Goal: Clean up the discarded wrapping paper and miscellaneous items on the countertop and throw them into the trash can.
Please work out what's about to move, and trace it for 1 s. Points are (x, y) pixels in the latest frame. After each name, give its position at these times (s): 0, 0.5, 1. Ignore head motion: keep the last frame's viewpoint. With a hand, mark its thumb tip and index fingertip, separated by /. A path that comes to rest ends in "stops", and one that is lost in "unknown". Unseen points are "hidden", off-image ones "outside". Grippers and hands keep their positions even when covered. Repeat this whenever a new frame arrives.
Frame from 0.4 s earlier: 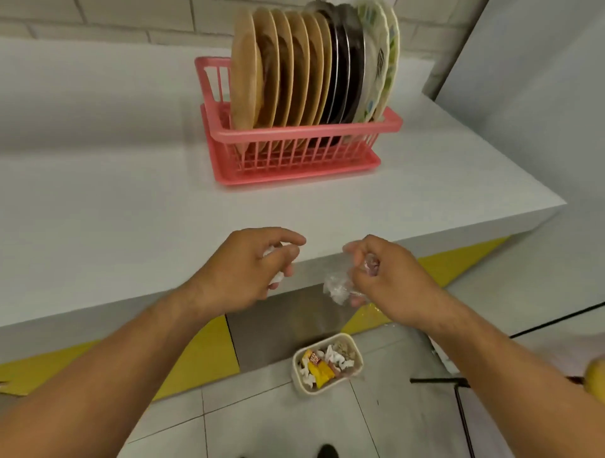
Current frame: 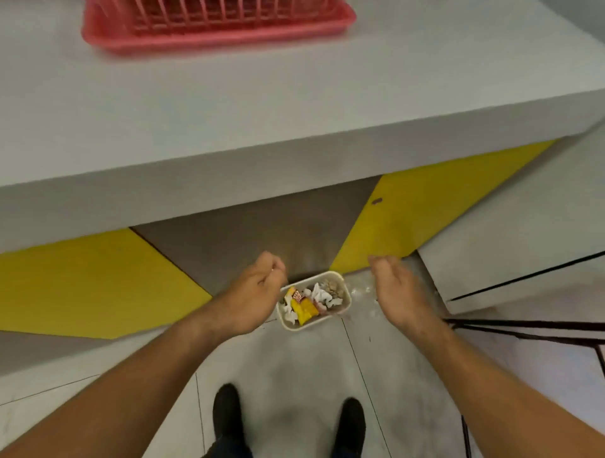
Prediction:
crumpled clear plastic wrapper: (366, 294) (355, 311) (329, 295)
right hand: (373, 256)/(372, 274) (352, 316)/(361, 302) (324, 297)/(329, 288)

